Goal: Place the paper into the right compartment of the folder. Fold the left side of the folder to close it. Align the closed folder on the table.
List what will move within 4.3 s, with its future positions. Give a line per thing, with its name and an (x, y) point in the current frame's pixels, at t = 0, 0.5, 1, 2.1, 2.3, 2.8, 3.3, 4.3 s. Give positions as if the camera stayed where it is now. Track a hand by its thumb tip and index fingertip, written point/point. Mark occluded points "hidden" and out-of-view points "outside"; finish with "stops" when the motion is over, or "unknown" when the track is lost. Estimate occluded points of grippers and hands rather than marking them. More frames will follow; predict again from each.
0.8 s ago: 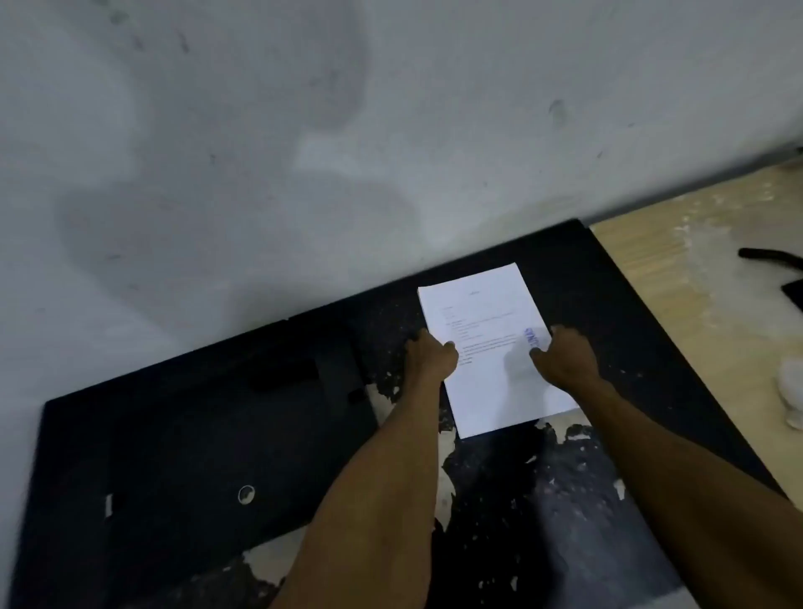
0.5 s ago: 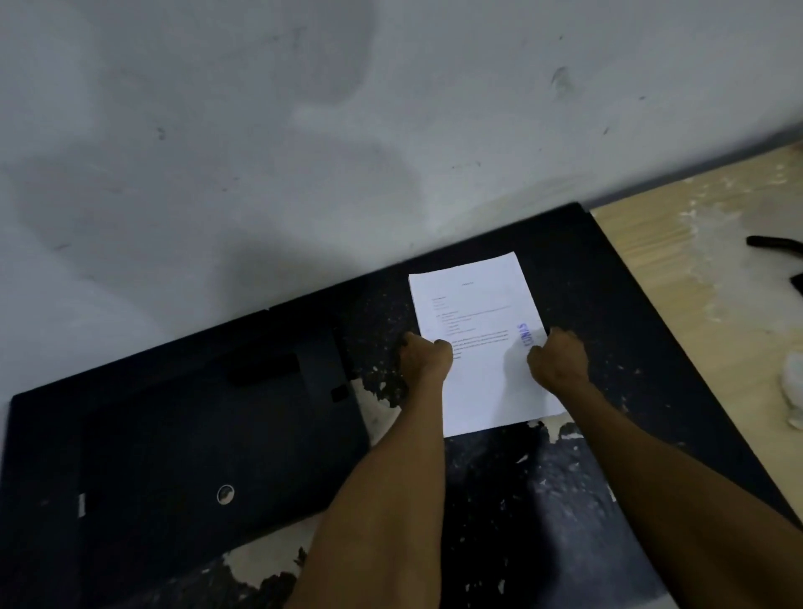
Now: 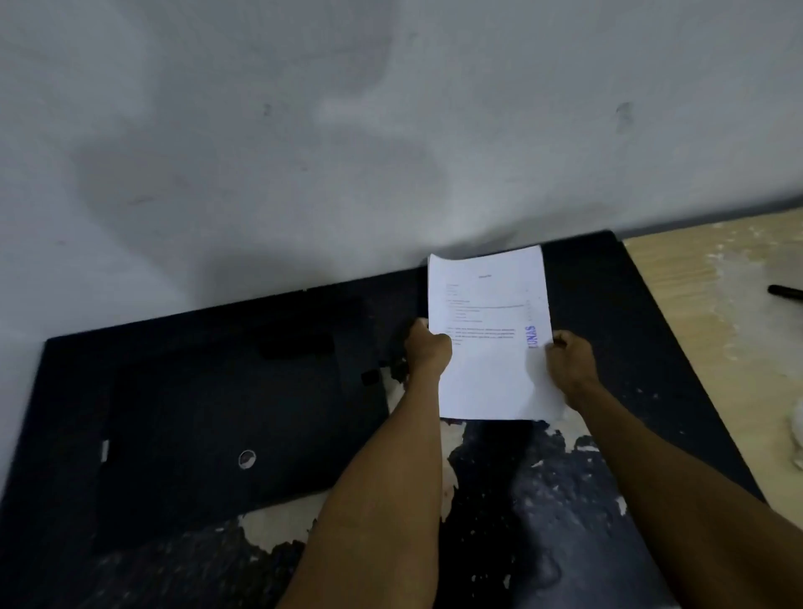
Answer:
white printed paper with blue stamp: (493, 337) (279, 380) (181, 439) (278, 405) (295, 396) stops
black folder: (238, 419) (238, 419) (267, 418) (248, 421) (248, 418) (251, 416) (263, 414) (289, 404)
left hand: (434, 344)/(440, 332) (201, 413)/(218, 390) (98, 475)/(116, 451) (218, 422)/(209, 408) (245, 417)/(244, 403) (249, 414)/(257, 431) (208, 371)/(194, 344) (146, 271)/(179, 309)
right hand: (554, 350)/(543, 344) (358, 376)/(364, 354) (358, 407)/(360, 366) (356, 411)/(359, 368) (356, 412)/(359, 369) (352, 411)/(357, 370) (354, 406)/(360, 369) (352, 382)/(356, 367)

